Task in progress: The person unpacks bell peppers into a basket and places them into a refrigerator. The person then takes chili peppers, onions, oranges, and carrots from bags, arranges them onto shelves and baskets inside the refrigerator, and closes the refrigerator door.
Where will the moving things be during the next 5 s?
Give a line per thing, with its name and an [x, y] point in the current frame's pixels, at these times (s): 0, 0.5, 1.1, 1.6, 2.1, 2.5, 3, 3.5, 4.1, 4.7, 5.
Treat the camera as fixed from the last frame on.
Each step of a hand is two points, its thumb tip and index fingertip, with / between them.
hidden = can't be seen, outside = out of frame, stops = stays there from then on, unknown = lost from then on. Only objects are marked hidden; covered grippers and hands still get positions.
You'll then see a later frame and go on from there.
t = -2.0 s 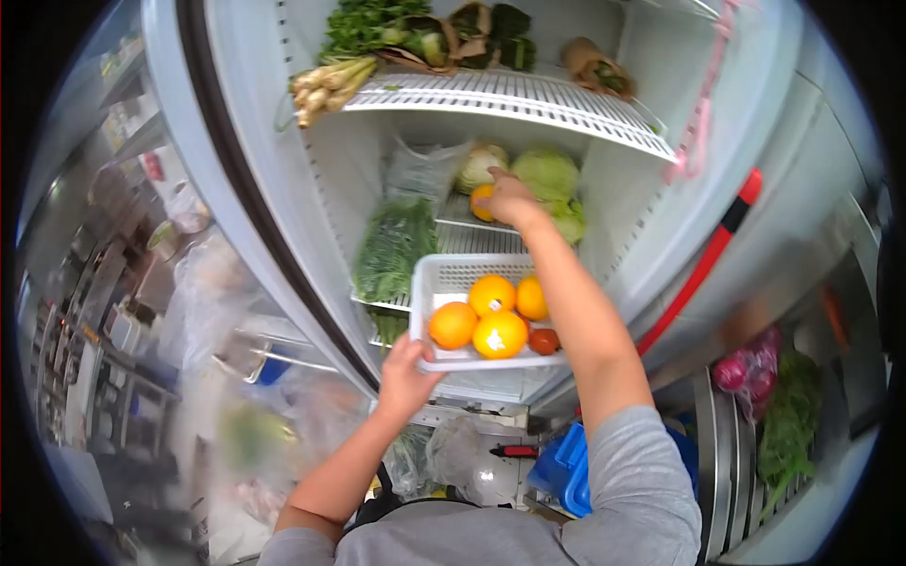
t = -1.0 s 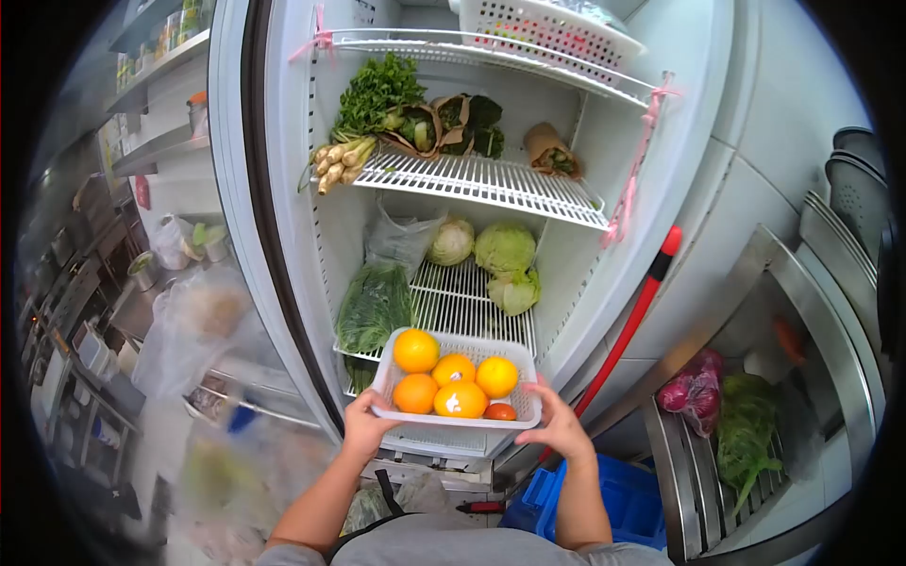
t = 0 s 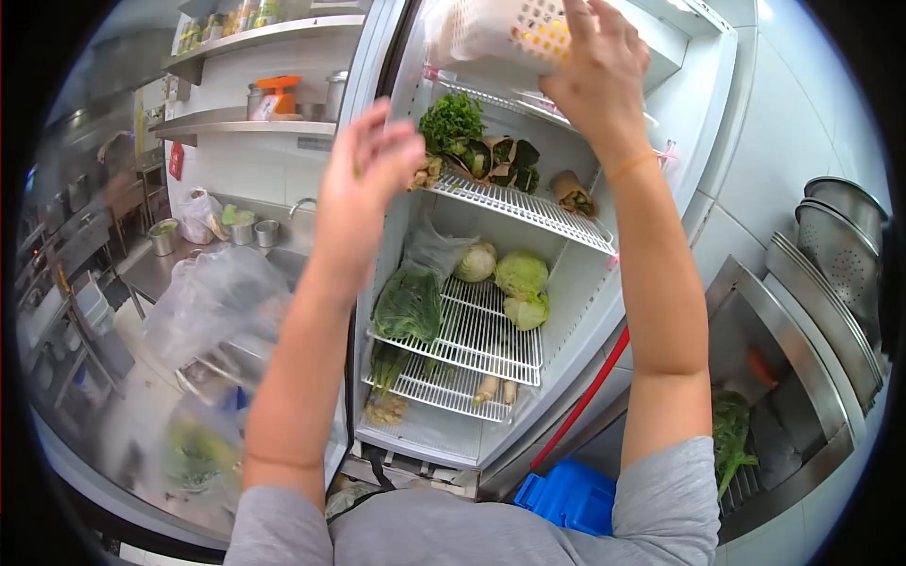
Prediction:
white plastic basket: [510, 31] [482, 58] hidden hidden hidden hidden hidden hidden hidden hidden hidden
plastic bag of carrots: hidden hidden hidden outside outside outside outside outside outside [440, 526] [472, 376]
left hand: [412, 146]/[387, 113] [353, 392]/[347, 363] unknown
right hand: [569, 64]/outside [476, 83]/[493, 47] unknown

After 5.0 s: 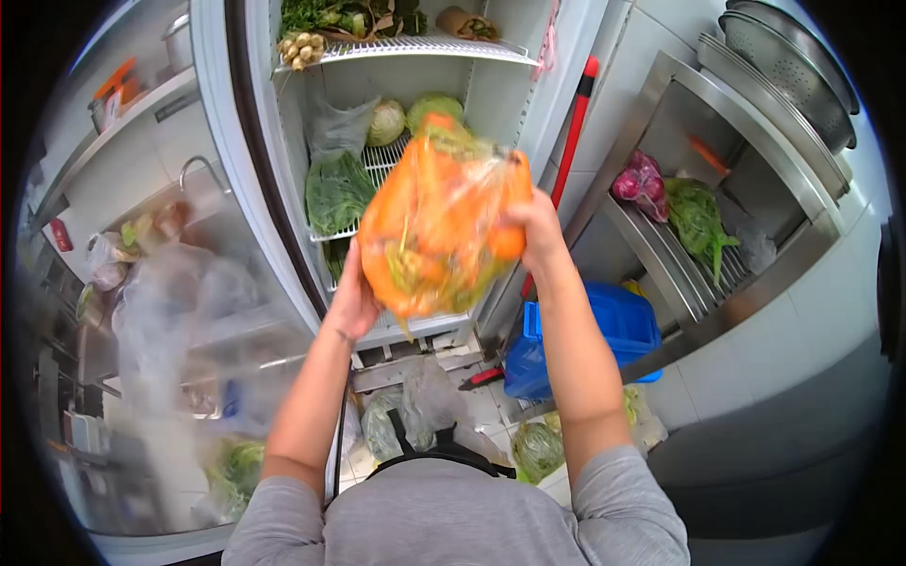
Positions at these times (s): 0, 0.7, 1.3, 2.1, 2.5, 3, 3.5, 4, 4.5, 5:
plastic bag of carrots: [443, 224] [424, 182] [434, 167] [419, 185] stops
glass refrigerator door: [170, 311] [170, 311] [170, 311] [170, 311] [170, 311] [170, 311] [214, 403] [181, 430] [187, 356] [205, 368]
carrot: hidden hidden [460, 189] [476, 171] [369, 137] stops
carrot: hidden hidden hidden hidden hidden hidden [443, 169] [479, 271] [443, 399] [436, 353]
left hand: [353, 243]/[391, 241] [451, 187]/[419, 152] [443, 148]/[435, 131] [402, 212]/[391, 220] [409, 161]/[396, 168] [404, 196]/[393, 183] [332, 437]/[317, 417] [185, 533]/outside [169, 493]/[165, 501] [171, 520]/[174, 527]
right hand: [501, 218]/[488, 187] [426, 137]/[424, 142] [456, 210]/[464, 225] [498, 160]/[497, 149] [424, 138]/[434, 124] [437, 160]/[446, 154] [452, 157]/[463, 157] [504, 273]/[488, 280] [456, 383]/[455, 394] [444, 305]/[446, 310]

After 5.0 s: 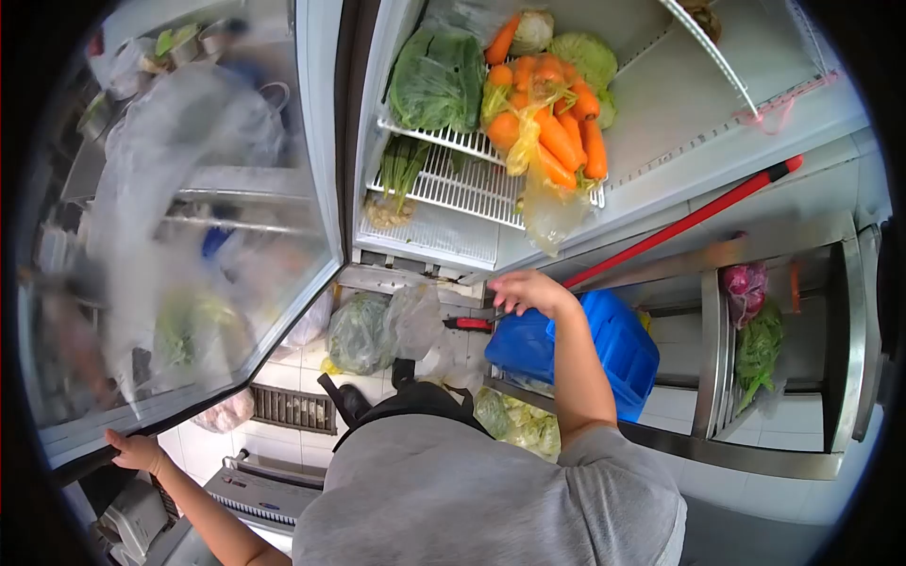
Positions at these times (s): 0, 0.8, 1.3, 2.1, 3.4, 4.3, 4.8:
glass refrigerator door: [184, 226] [179, 231] [184, 289] [184, 289] [184, 289] [184, 289] [252, 324]
carrot: [503, 40] [501, 47] [636, 258] [435, 356] [442, 376] [467, 289] [474, 192]
carrot: [454, 310] [474, 239] hidden hidden hidden hidden hidden
left hand: [104, 429]/[106, 426] [119, 456]/[122, 459] [232, 424]/[226, 426] [303, 393]/[300, 383] [282, 394]/[284, 390] [288, 377]/[291, 369] [277, 366]/[280, 359]
right hand: [500, 279]/[496, 282] [508, 25]/[515, 19] [581, 246]/[603, 232] [438, 362]/[445, 356] [444, 379]/[451, 377] [465, 299]/[475, 283] [467, 195]/[483, 185]

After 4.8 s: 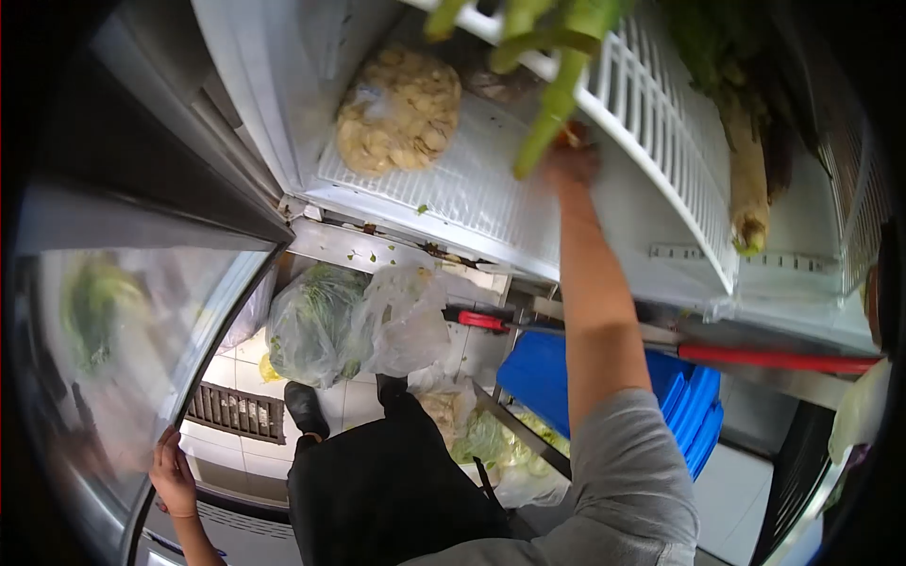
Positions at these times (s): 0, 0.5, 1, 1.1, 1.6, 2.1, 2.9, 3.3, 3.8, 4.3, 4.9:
plastic bag of carrots: [753, 81] [753, 81] [753, 81] [753, 81] [809, 83] [816, 91] hidden hidden hidden hidden hidden
carrot: [569, 137] [572, 108] hidden hidden hidden hidden hidden hidden hidden hidden hidden
carrot: hidden hidden hidden hidden hidden hidden hidden hidden [448, 396] [364, 380] [517, 214]
carrot: hidden hidden hidden hidden hidden hidden hidden hidden [637, 540] [569, 174] hidden
left hand: [173, 450]/[174, 437] [184, 450]/[183, 437] [203, 442]/[191, 421] [253, 454]/[232, 425] unknown
right hand: [548, 139]/[578, 129] [438, 22]/[472, 6] [458, 370]/[468, 335] [484, 430]/[490, 394] unknown

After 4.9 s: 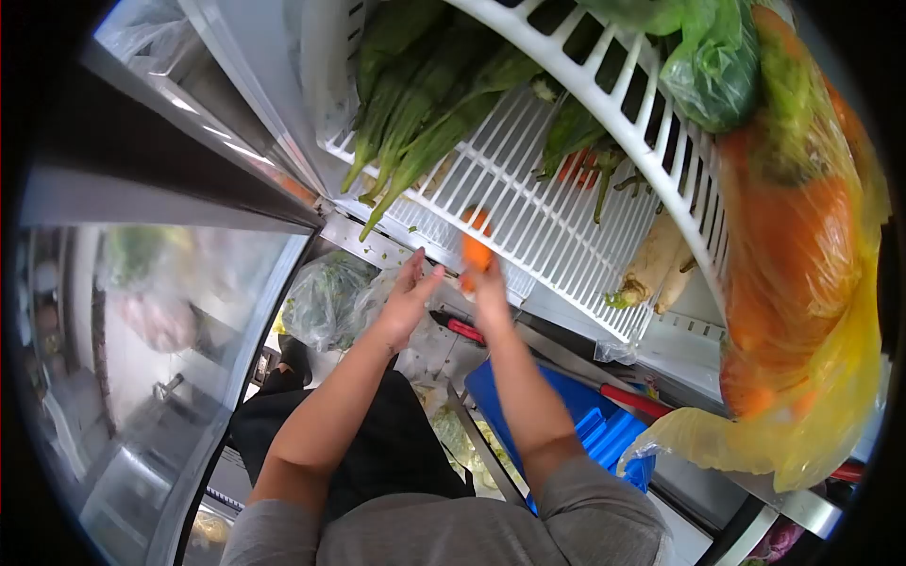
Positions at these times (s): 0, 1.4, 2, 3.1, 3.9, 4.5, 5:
plastic bag of carrots: [793, 255] [793, 255] [793, 255] [793, 255] [802, 214] [792, 194] [792, 194]
carrot: hidden hidden [396, 477] [441, 187] hidden hidden hidden

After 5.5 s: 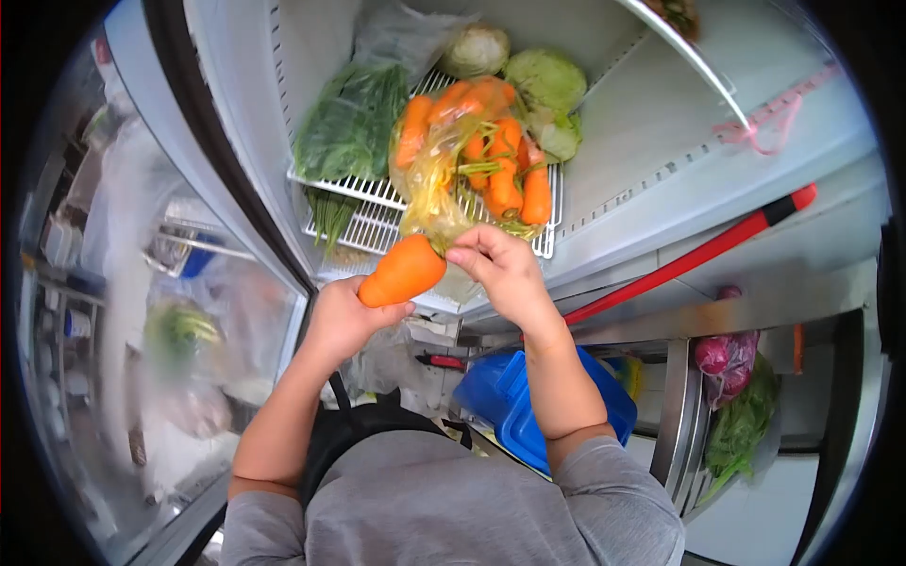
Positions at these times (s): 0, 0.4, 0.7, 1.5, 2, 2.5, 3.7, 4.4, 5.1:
carrot: [403, 272] [385, 332] [382, 358] hidden hidden hidden hidden hidden hidden
carrot: [504, 164] [504, 164] [504, 164] [504, 164] [547, 139] [497, 237] [412, 325] hidden hidden
carrot: [537, 192] [537, 192] [537, 192] [537, 192] [537, 192] [537, 192] [537, 192] [537, 192] [540, 165]
left hand: [409, 307]/[387, 302] [370, 354]/[347, 345] [360, 364]/[346, 327] [347, 337]/[340, 316] [492, 232]/[495, 208] [527, 266]/[522, 241] [308, 364]/[305, 352] [316, 377]/[315, 367] [368, 338]/[368, 311]
right hand: [444, 267]/[448, 261] [432, 266]/[448, 222] [378, 343]/[376, 334] [381, 371]/[373, 363] [554, 156]/[575, 138] [568, 212]/[548, 211] [412, 339]/[412, 341] [371, 367]/[376, 372] [544, 191]/[560, 167]

